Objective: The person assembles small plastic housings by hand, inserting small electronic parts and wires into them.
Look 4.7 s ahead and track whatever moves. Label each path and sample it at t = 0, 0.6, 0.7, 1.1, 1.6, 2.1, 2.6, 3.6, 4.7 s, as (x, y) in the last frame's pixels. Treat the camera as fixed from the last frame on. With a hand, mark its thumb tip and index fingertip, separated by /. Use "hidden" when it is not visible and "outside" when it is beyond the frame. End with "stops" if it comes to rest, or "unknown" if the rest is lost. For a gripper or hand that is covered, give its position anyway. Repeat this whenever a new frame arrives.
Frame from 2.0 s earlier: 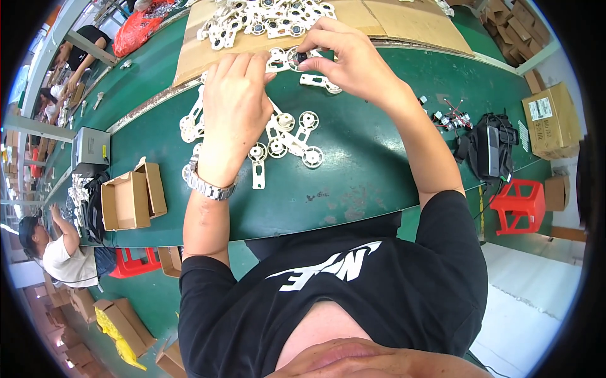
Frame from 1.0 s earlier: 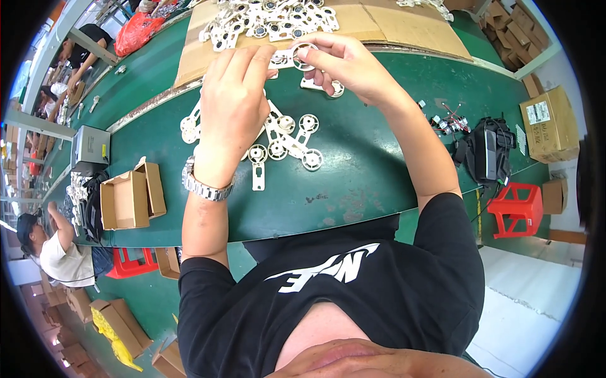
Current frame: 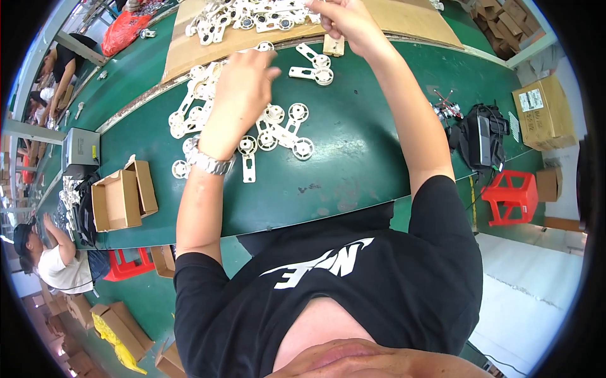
white plastic ring-ended housing: (312, 74) (311, 82) (314, 80) (302, 70) (294, 58) (299, 64) (311, 61) (350, 69) (294, 34)
small black motor with wires: hidden hidden hidden (404, 60) (400, 84) (399, 83) (393, 88) hidden (345, 24)
left hand: (275, 72)/(275, 48) (303, 95)/(302, 80) (303, 94)/(301, 82) (285, 77)/(289, 73) (280, 60)/(281, 57) (287, 65)/(287, 61) (297, 71)/(304, 75) (360, 88)/(354, 86) (274, 50)/(272, 23)
right hand: (312, 5)/(310, 9) (420, 85)/(412, 75) (419, 94)/(411, 82) (401, 64)/(395, 52) (400, 87)/(398, 78) (398, 86)/(398, 80) (389, 86)/(387, 88) (388, 66)/(382, 59) (349, 33)/(343, 19)

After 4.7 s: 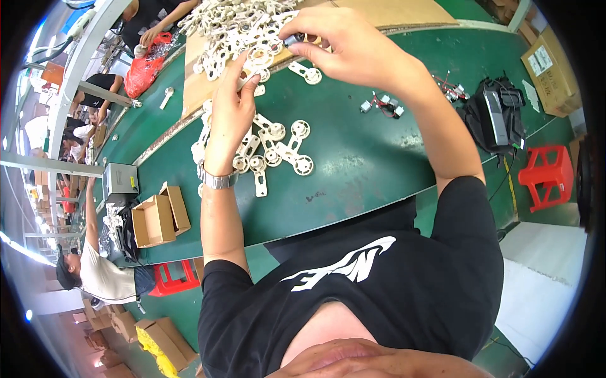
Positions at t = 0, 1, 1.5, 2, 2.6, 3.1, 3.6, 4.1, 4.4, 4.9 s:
white plastic ring-ended housing: (254, 64) (253, 80) (256, 88) (257, 91) (254, 87) (263, 86) (261, 88) (263, 87) (265, 84) (295, 35)
small black motor with wires: (292, 41) (264, 72) (261, 82) (264, 81) (262, 77) (271, 79) (269, 80) (270, 78) (273, 76) hidden
left hand: (253, 79)/(246, 56) (255, 94)/(245, 74) (257, 100)/(250, 80) (258, 102)/(251, 82) (252, 101)/(245, 82) (255, 104)/(253, 77) (255, 104)/(250, 80) (257, 103)/(254, 78) (263, 102)/(256, 78) (312, 136)/(290, 121)
right hand: (297, 48)/(289, 37) (275, 80)/(269, 72) (273, 85)/(264, 79) (270, 89)/(260, 77) (269, 87)/(262, 75) (270, 82)/(253, 73) (266, 83)/(256, 77) (264, 83)/(256, 80) (263, 83)/(258, 76) (295, 29)/(292, 23)

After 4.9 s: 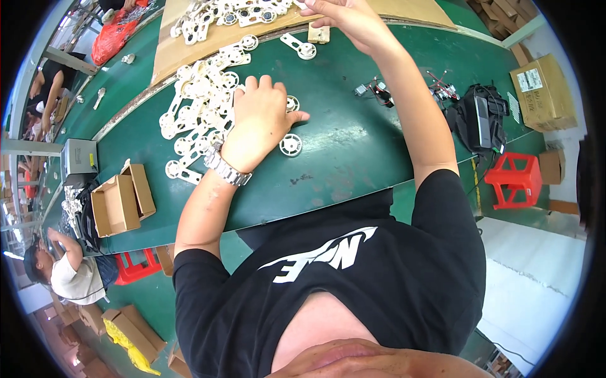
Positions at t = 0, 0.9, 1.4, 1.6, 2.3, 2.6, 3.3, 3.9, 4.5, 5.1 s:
white plastic ring-ended housing: (289, 107) (278, 46) (254, 31) (253, 29) (251, 32) (251, 35) (251, 37) (258, 40) stops
small black motor with wires: hidden (406, 28) (312, 16) (313, 16) (298, 32) (293, 26) (287, 35) (286, 36) (280, 37) (279, 35)
left hand: (300, 114)/(278, 96) (276, 53)/(283, 52) (248, 44)/(254, 21) (245, 41)/(252, 19) (244, 42)/(248, 22) (246, 43)/(244, 31) (250, 45)/(252, 34) (253, 54)/(245, 47) stops
right hand: outside (396, 36)/(404, 29) (312, 28)/(303, 6) (313, 28)/(304, 10) (303, 44)/(287, 24) (296, 40)/(278, 19) (290, 46)/(279, 28) (287, 46)/(280, 27) (290, 48)/(278, 31) (289, 42)/(279, 32)

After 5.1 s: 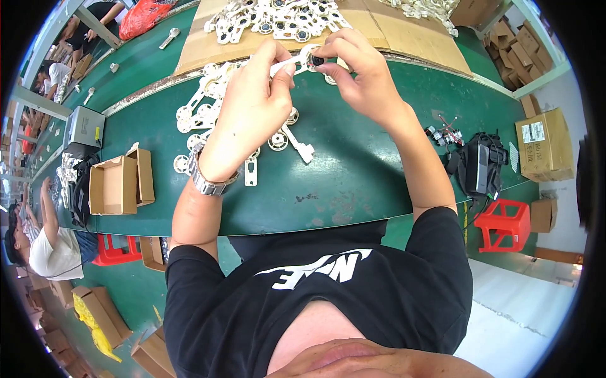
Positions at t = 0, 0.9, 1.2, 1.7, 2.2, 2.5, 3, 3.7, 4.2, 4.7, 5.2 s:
white plastic ring-ended housing: (297, 62) (304, 71) (309, 67) (306, 65) (307, 65) (309, 64) (333, 37) hidden hidden hidden hidden
white plastic ring-ended housing: (291, 111) (291, 111) (291, 111) (291, 111) (291, 111) (291, 111) (291, 111) (292, 97) (309, 89) (281, 47) (283, 44)
small black motor with wires: (316, 59) (321, 70) (325, 65) (324, 63) (325, 62) (327, 60) (348, 34) hidden hidden hidden hidden
small black motor with wires: hidden hidden hidden hidden hidden hidden hidden (399, 122) (410, 93) (335, 50) (339, 48)
left hand: (291, 68)/(286, 66) (291, 70)/(291, 69) (296, 67)/(294, 66) (289, 64)/(291, 61) (292, 66)/(292, 66) (294, 66)/(295, 64) (279, 105)/(284, 91) (276, 98)/(276, 84) (295, 92)/(294, 73) (261, 39)/(267, 54) (261, 41)/(259, 58)
right hand: (323, 67)/(318, 56) (318, 75)/(302, 64) (312, 66)/(305, 57) (318, 69)/(304, 58) (321, 70)/(309, 52) (321, 71)/(312, 49) (343, 31)/(339, 29) (398, 125)/(394, 113) (408, 102)/(405, 89) (342, 54)/(333, 42) (346, 49)/(334, 38)

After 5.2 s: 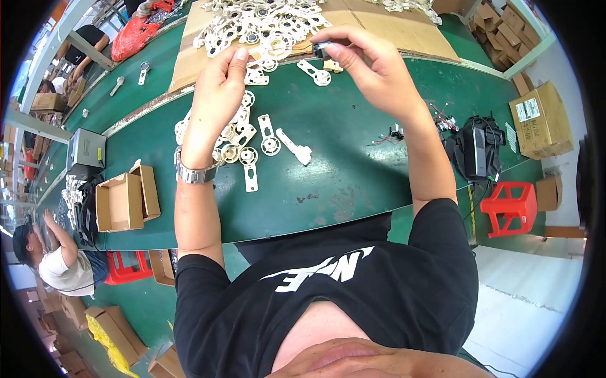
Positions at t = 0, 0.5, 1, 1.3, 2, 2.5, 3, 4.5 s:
white plastic ring-ended housing: (265, 53) (278, 57) (282, 64) (282, 67) (286, 74) (286, 73) (285, 71) (308, 75)
small black motor with wires: (321, 50) (310, 57) (305, 75) (312, 60) (304, 70) (301, 71) (302, 67) (315, 72)
left hand: (248, 52)/(248, 68) (255, 57)/(260, 73) (264, 64)/(266, 79) (268, 70)/(265, 84) (277, 76)/(272, 91) (276, 73)/(271, 89) (276, 74)/(274, 86) (289, 78)/(286, 86)
right hand: (328, 50)/(316, 41) (313, 57)/(306, 49) (301, 83)/(300, 61) (303, 70)/(307, 53) (301, 81)/(299, 64) (303, 80)/(297, 64) (303, 80)/(302, 57) (307, 73)/(295, 68)

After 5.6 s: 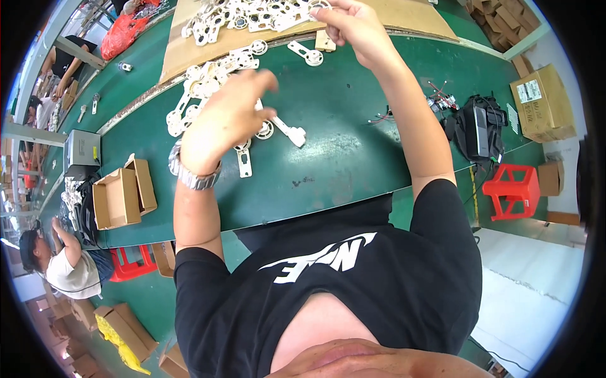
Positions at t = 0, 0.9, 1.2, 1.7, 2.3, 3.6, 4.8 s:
white plastic ring-ended housing: (288, 130) (281, 82) (276, 66) (253, 40) (259, 40) (268, 55) (278, 53)
small black motor with wires: hidden (400, 98) (415, 70) (308, 33) (306, 36) (282, 52) (287, 48)
left hand: (269, 110)/(270, 86) (282, 74)/(275, 89) (269, 56)/(273, 69) (240, 36)/(246, 36) (245, 38)/(250, 40) (261, 51)/(258, 55) (265, 51)/(265, 54)
right hand: (310, 27)/(307, 7) (400, 94)/(396, 90) (409, 63)/(406, 64) (300, 39)/(300, 32) (299, 39)/(295, 36) (290, 59)/(282, 46) (284, 49)/(269, 42)

